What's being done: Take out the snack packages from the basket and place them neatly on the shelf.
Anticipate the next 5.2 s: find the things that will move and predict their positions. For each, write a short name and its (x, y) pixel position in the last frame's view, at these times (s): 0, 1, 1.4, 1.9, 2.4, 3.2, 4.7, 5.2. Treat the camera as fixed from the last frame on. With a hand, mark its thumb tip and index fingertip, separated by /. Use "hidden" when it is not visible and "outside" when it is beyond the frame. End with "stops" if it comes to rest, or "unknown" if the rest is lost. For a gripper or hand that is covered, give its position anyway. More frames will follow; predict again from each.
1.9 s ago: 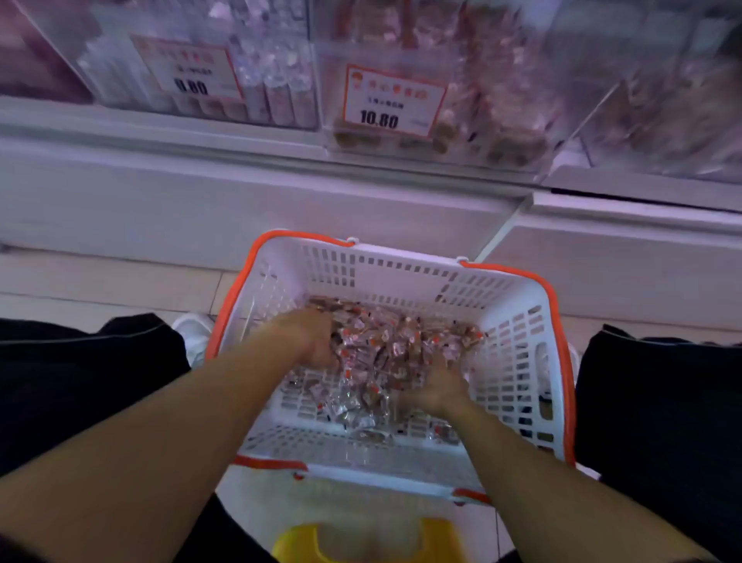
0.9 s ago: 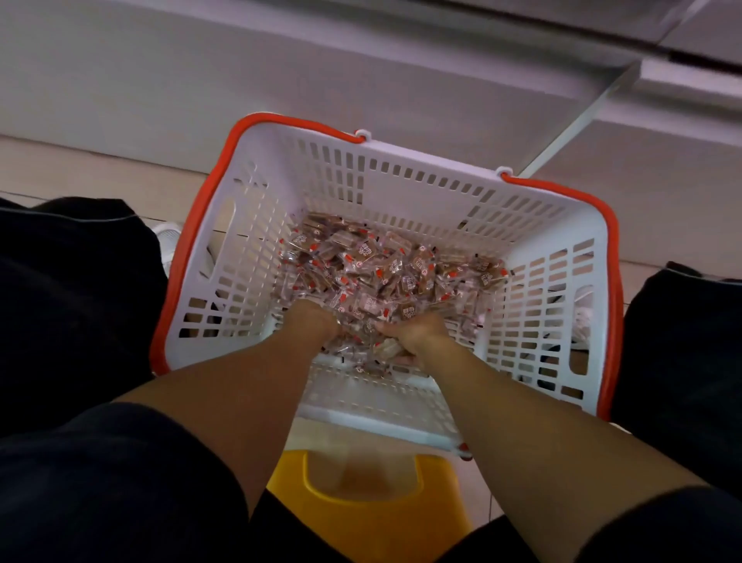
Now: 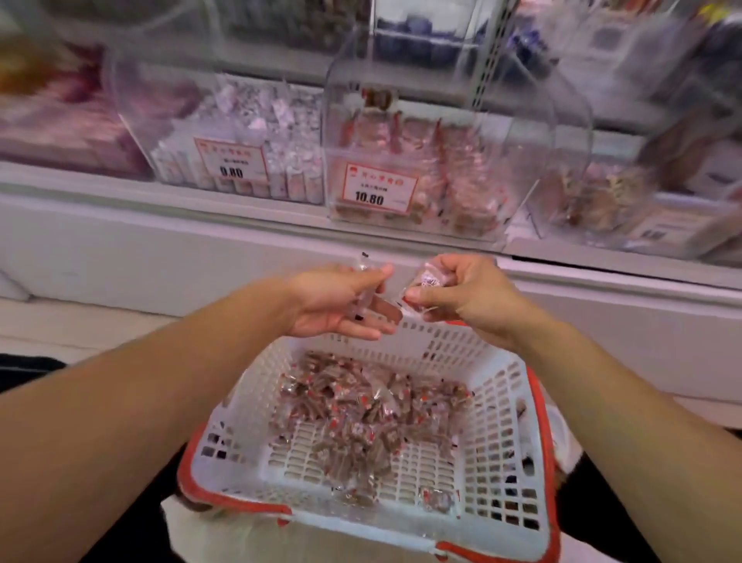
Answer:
bunch of clear-wrapped brown snacks: (369, 290) (330, 379) (378, 310) (415, 229) (386, 95) (377, 112) hidden hidden
left hand: (392, 267)/(393, 296) (345, 382)/(347, 385) (380, 319)/(398, 326) (434, 212)/(440, 248) (349, 122)/(305, 161) (327, 125)/(311, 166) unknown
right hand: (407, 302)/(414, 286) (359, 452)/(356, 452) (410, 329)/(403, 315) (430, 248)/(407, 185) (375, 99)/(394, 96) (373, 118)/(389, 94) (369, 452)/(421, 451) (371, 461)/(384, 444)

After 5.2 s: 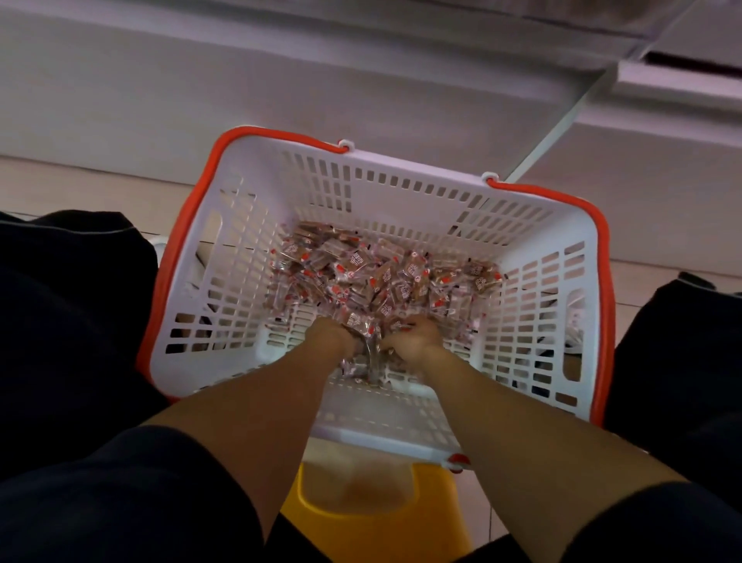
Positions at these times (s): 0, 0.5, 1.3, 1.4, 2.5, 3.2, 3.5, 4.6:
bunch of clear-wrapped brown snacks: hidden (340, 336) (378, 308) (382, 312) (385, 269) outside outside outside
left hand: (364, 346)/(338, 340) (350, 335)/(353, 335) (394, 286)/(406, 309) (405, 296)/(412, 315) (393, 253)/(412, 248) outside outside outside
right hand: (379, 349)/(394, 330) (396, 336)/(409, 340) (406, 312)/(393, 266) (398, 322)/(385, 267) (433, 291)/(422, 273) outside unknown

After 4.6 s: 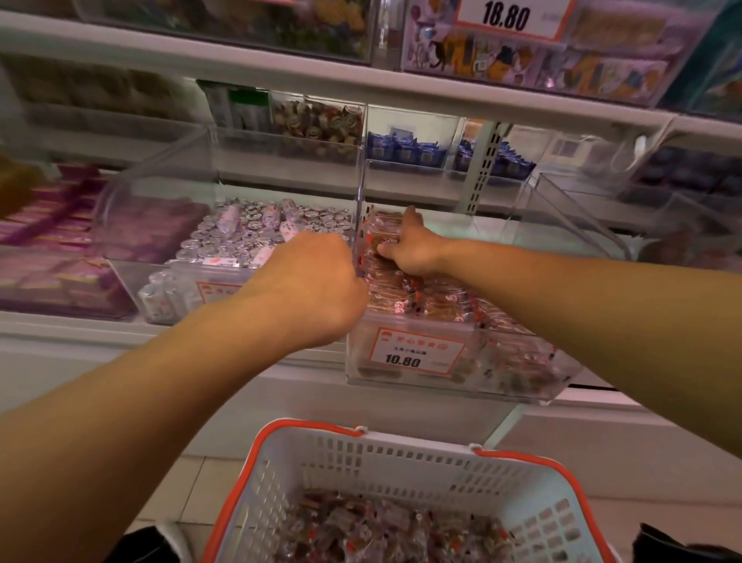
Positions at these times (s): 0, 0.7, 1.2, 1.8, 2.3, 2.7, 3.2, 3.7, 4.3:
bunch of clear-wrapped brown snacks: hidden hidden hidden hidden outside outside (421, 503) (499, 369) (486, 340)
left hand: (352, 272)/(339, 296) (371, 270)/(329, 290) outside outside outside outside (396, 491)/(407, 492) (489, 318)/(490, 344) (456, 318)/(479, 278)
right hand: (377, 247)/(410, 203) (398, 220)/(405, 196) outside/(452, 541) (412, 557)/(447, 538) outside outside (443, 494)/(430, 478) (521, 397)/(516, 352) (466, 373)/(494, 268)

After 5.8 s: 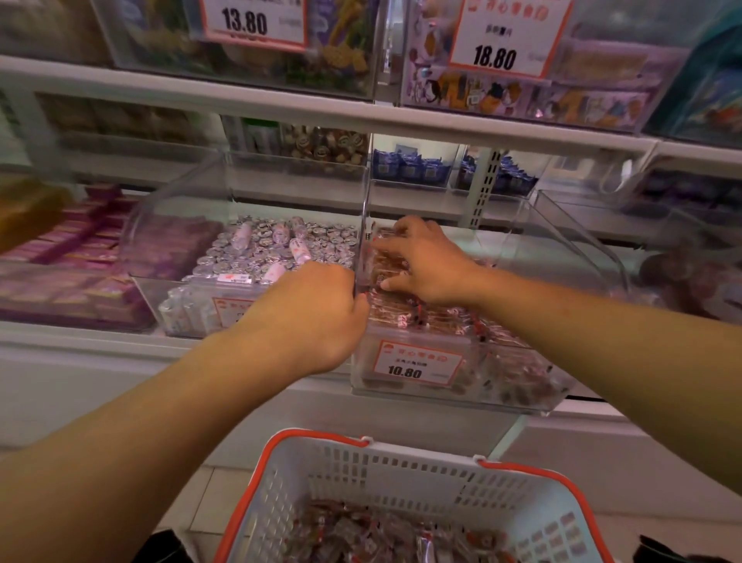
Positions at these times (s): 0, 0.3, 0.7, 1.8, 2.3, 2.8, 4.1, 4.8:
bunch of clear-wrapped brown snacks: (386, 262) (387, 259) (386, 259) hidden hidden hidden (395, 277) (395, 277)
bunch of clear-wrapped brown snacks: hidden hidden hidden hidden hidden hidden (372, 513) (511, 438)
left hand: (364, 286)/(347, 310) (365, 285)/(351, 302) (367, 285)/(348, 305) outside outside outside (381, 549)/(398, 517) (507, 475)/(508, 462)
right hand: (378, 281)/(369, 236) (371, 270)/(379, 227) (364, 275)/(376, 228) outside/(458, 562) outside/(415, 526) outside/(388, 537) (487, 529)/(457, 496) (541, 480)/(502, 397)

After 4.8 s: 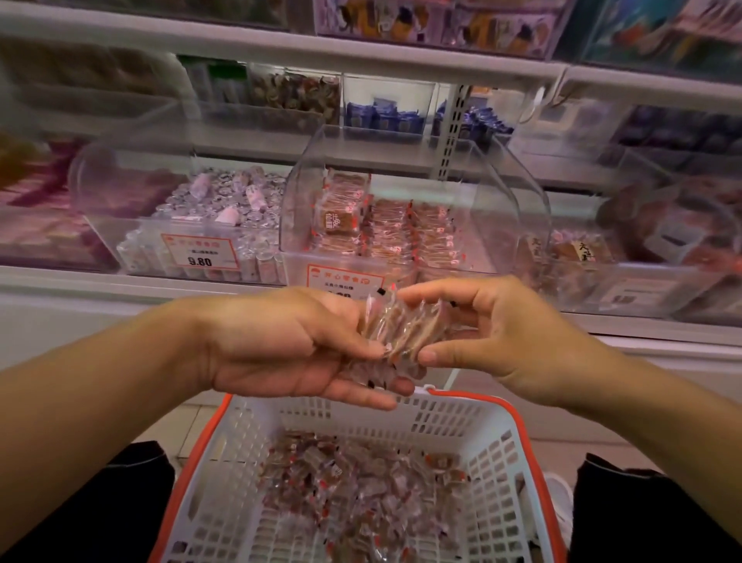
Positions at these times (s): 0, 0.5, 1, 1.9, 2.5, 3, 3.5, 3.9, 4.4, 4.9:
bunch of clear-wrapped brown snacks: (400, 334) (398, 342) (391, 216) (333, 219) stops
left hand: (385, 357)/(404, 357) (401, 404)/(418, 366) (308, 167)/(283, 189) (295, 219)/(280, 252) (276, 256)/(252, 275) (334, 511)/(312, 457) (342, 486)/(324, 499) (345, 472)/(315, 483) (335, 515)/(330, 524) (332, 492)/(308, 490)
right hand: (420, 365)/(394, 300) (405, 383)/(387, 305) (389, 234)/(396, 215) (311, 234)/(316, 189) (323, 165)/(330, 189) (390, 556)/(399, 470) (367, 551)/(384, 468) (378, 508)/(377, 503) (389, 547)/(399, 544) (394, 488)/(393, 466)

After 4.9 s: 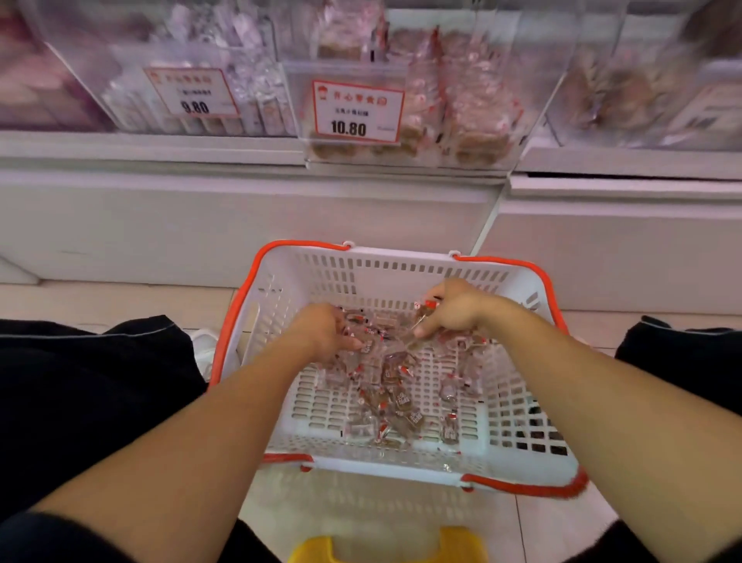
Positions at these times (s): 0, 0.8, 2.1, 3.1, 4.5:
bunch of clear-wrapped brown snacks: (420, 320) (424, 189) (405, 111) (411, 71) (341, 69)
left hand: (360, 344)/(338, 342) (414, 163)/(404, 198) (418, 67)/(449, 99) (417, 7)/(419, 65) outside/(285, 41)
right hand: (419, 338)/(417, 321) (441, 202)/(432, 171) (425, 107)/(409, 33) (401, 103)/(419, 42) (325, 76)/(325, 20)

